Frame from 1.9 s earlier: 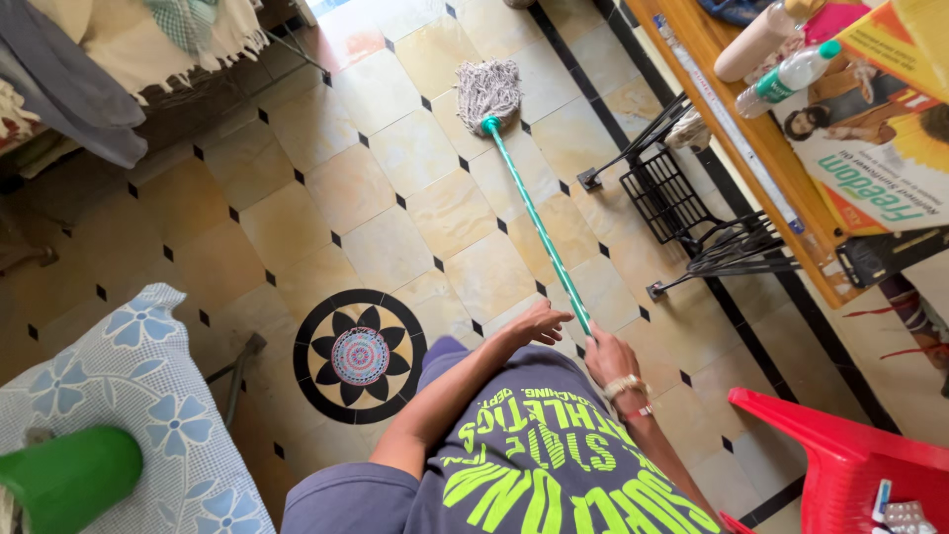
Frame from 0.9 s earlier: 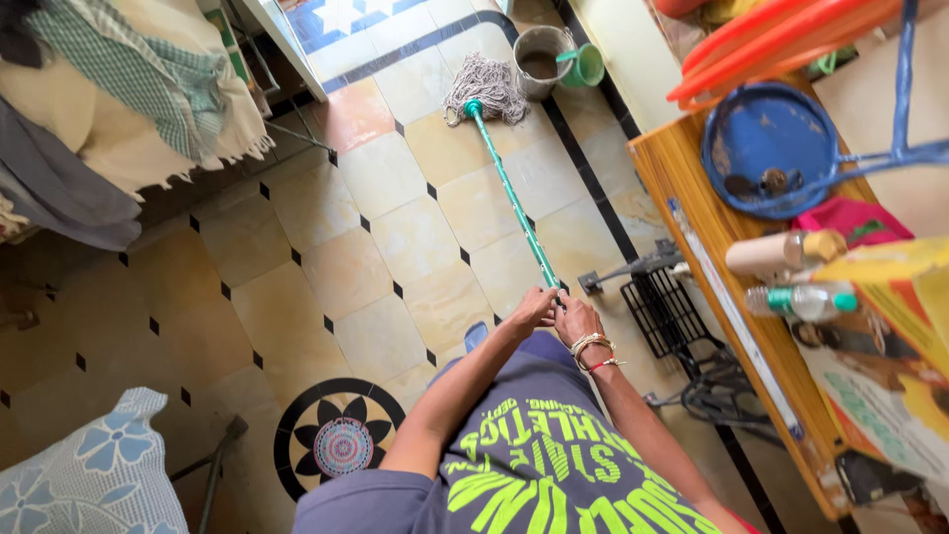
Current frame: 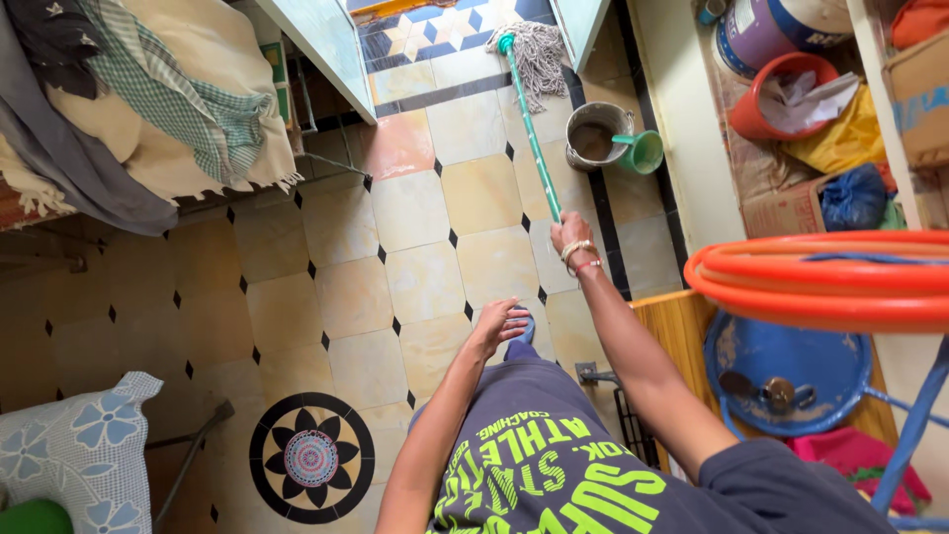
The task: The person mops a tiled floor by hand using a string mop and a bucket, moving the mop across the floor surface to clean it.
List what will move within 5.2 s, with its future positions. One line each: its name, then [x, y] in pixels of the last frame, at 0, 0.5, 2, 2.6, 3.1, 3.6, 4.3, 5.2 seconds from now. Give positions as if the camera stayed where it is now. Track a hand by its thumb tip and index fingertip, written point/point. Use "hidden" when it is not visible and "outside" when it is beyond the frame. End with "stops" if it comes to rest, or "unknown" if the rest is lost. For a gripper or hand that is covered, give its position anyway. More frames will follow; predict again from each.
string mop with green handle: [532, 131] [525, 46] [520, 48] [510, 126] [480, 72] [524, 165] [506, 165] [459, 323]
left hand: [515, 299]/[518, 301] [502, 264]/[508, 268] [521, 186]/[527, 197] [568, 199]/[566, 213] [508, 184]/[518, 194] [509, 204]/[518, 214] [527, 284]/[537, 293] [472, 426]/[481, 438]
right hand: [555, 225]/[558, 223] [552, 119]/[552, 128] [549, 150]/[553, 146] [576, 272]/[578, 238] [518, 174]/[522, 165] [585, 321]/[591, 295] [527, 294]/[536, 275] [459, 469]/[479, 438]

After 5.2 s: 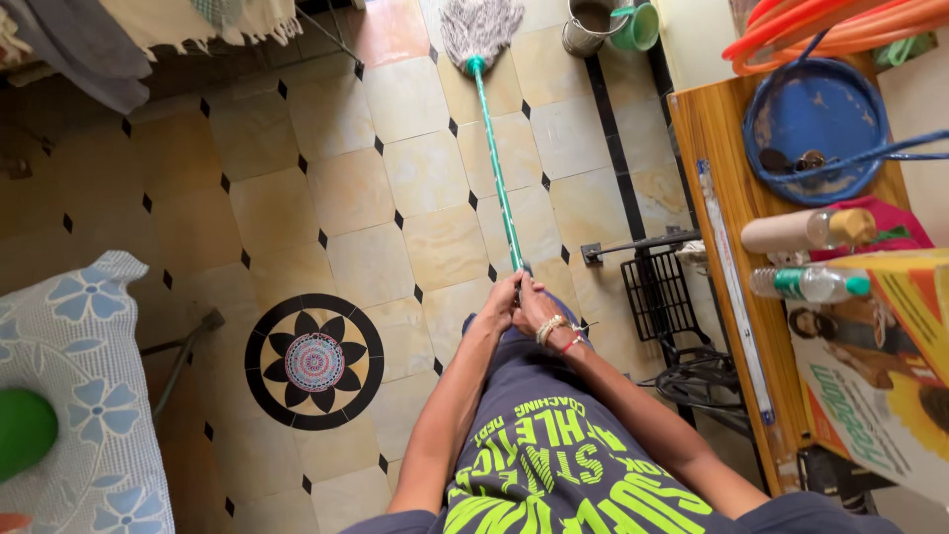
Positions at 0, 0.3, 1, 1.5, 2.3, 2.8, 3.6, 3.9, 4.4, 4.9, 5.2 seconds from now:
string mop with green handle: [495, 163] [495, 210] [462, 297] [430, 302] [439, 274] [553, 193] [522, 217] [423, 239] [361, 313] [369, 317] [407, 325]
left hand: [523, 267]/[533, 277] [529, 306]/[538, 318] [442, 394]/[455, 420] [397, 440]/[396, 460] [351, 406]/[335, 411] [478, 282]/[466, 283] [410, 306]/[397, 304] [331, 384]/[312, 391] [327, 517]/[312, 524] [333, 494]/[326, 481] [366, 490]/[364, 486]
right hand: [520, 306]/[532, 275] [524, 353]/[535, 315] [467, 474]/[466, 464] [409, 386]/[413, 384] [380, 330]/[379, 341] [502, 229]/[494, 242] [447, 261]/[452, 266] [359, 314]/[366, 320] [334, 420]/[350, 412] [358, 393]/[362, 392] [385, 394]/[389, 395]

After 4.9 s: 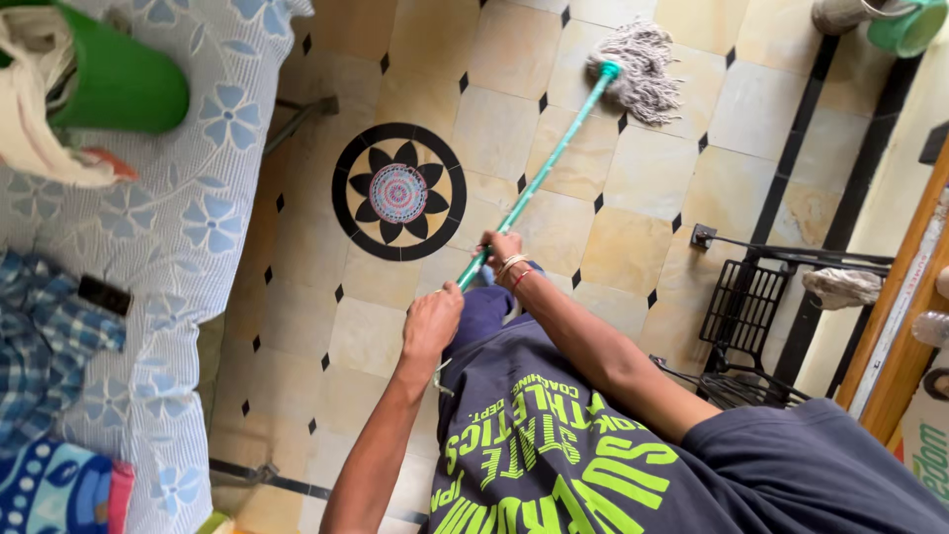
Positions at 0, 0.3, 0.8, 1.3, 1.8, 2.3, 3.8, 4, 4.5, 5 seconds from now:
string mop with green handle: [546, 168] [573, 195] [480, 191] [309, 269] [409, 296] [570, 383] [253, 395] [259, 406] [381, 392] [519, 438]
left hand: [448, 298]/[444, 286] [464, 316]/[463, 313] [392, 347]/[390, 350] [290, 494]/[285, 487] [351, 508]/[351, 498] [424, 483]/[422, 476] outside outside outside [363, 506]/[364, 497]
right hand: [484, 239]/[487, 240] [505, 253]/[508, 256] [453, 229]/[447, 238] [303, 321]/[318, 326] [397, 332]/[409, 338] [520, 396]/[520, 395] [233, 471]/[255, 459] [251, 478]/[273, 464] [346, 429]/[363, 426] [451, 439]/[448, 446]

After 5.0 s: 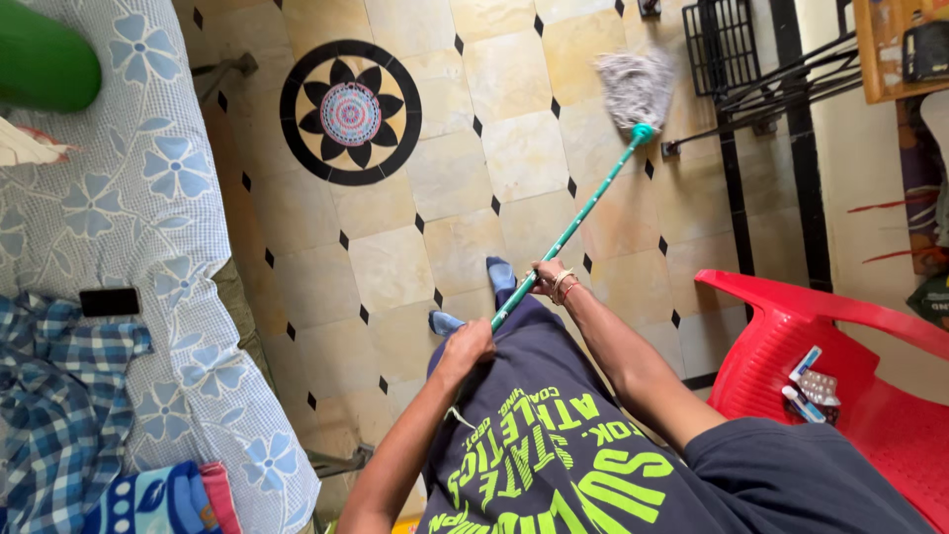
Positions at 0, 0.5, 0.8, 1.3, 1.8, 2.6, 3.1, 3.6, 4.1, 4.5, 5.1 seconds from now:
string mop with green handle: [586, 211] [539, 199] [432, 225] [323, 305] [385, 279] [566, 317] [510, 321] [397, 366] [339, 433] [352, 403] [550, 351]
left hand: [485, 342]/[482, 339] [467, 332]/[451, 341] [386, 381]/[377, 413] [345, 432]/[361, 461] [432, 387]/[444, 418] [522, 409]/[508, 431] [460, 400]/[448, 402] [370, 477]/[372, 514] outside [388, 525]/outside [496, 455]/[480, 484]
right hand: [528, 258]/[529, 266] [474, 263]/[476, 267] [394, 341]/[404, 323] [333, 370]/[343, 364] [409, 327]/[415, 332] [537, 343]/[527, 361] [474, 337]/[466, 353] [379, 411]/[376, 439] [348, 490]/[359, 504] [371, 467]/[384, 474] [504, 402]/[503, 406]

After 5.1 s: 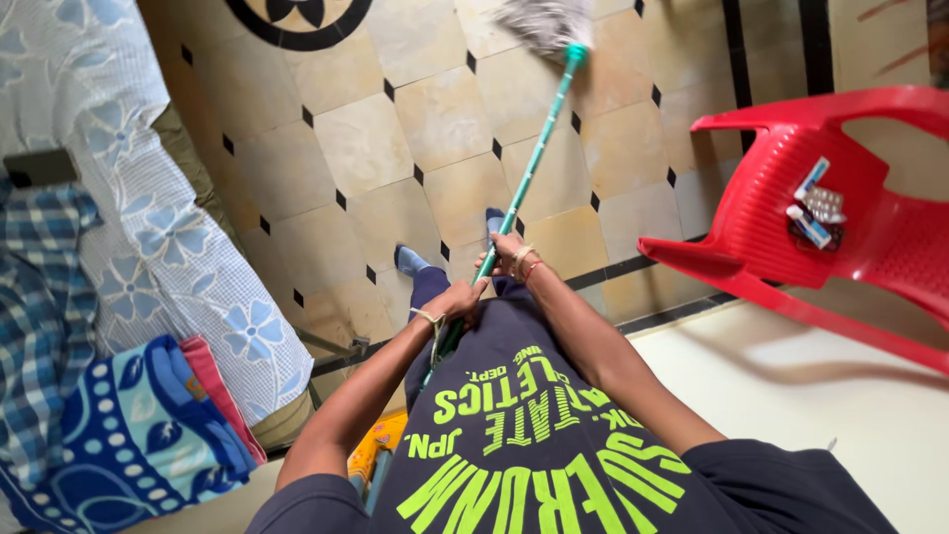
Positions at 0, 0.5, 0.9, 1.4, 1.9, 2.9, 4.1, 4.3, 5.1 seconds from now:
string mop with green handle: [531, 168] [550, 239] [458, 237] [441, 188] [477, 254] outside outside outside outside
left hand: [486, 277]/[474, 307] [441, 323]/[415, 339] [343, 363]/[315, 396] [339, 315]/[325, 324] [360, 310]/[344, 310] [390, 40]/[378, 73] [427, 22]/[429, 42] outside outside
right hand: [490, 232]/[490, 239] [468, 300]/[469, 299] [377, 340]/[380, 325] [379, 256]/[390, 256] [405, 273]/[410, 275] outside [434, 4]/[435, 16] outside outside

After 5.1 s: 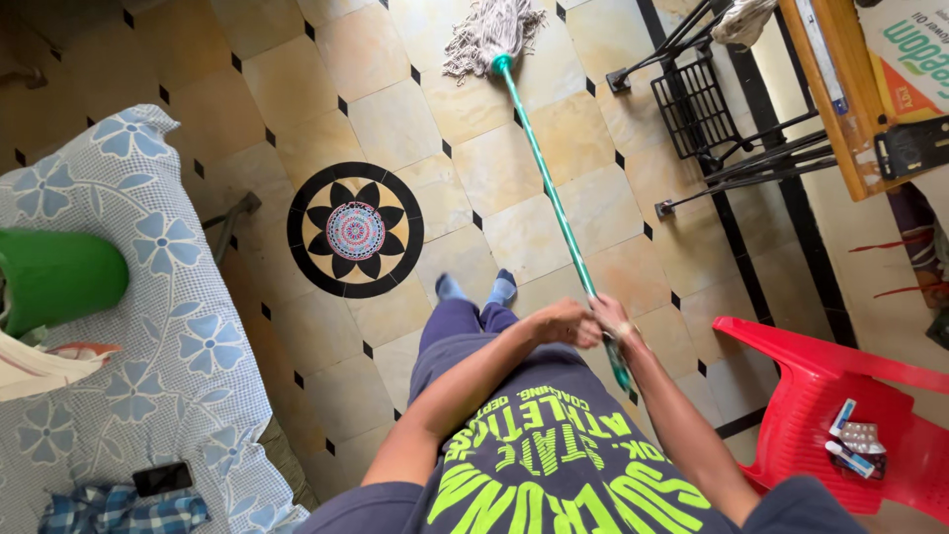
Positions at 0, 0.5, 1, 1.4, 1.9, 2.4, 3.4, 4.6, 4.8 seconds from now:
string mop with green handle: [549, 184] [549, 184] [539, 83] [548, 22] outside outside outside outside outside
left hand: [594, 316]/[598, 322] [537, 243]/[550, 216] [572, 154]/[567, 147] [582, 90]/[575, 84] [561, 77]/[565, 64] outside outside [515, 29]/[517, 36] [531, 35]/[541, 40]
right hand: [583, 289]/[582, 298] [582, 273]/[582, 283] [567, 167]/[569, 183] [588, 115]/[586, 125] [577, 108]/[579, 95] outside outside [503, 51]/[510, 63] [531, 64]/[537, 61]

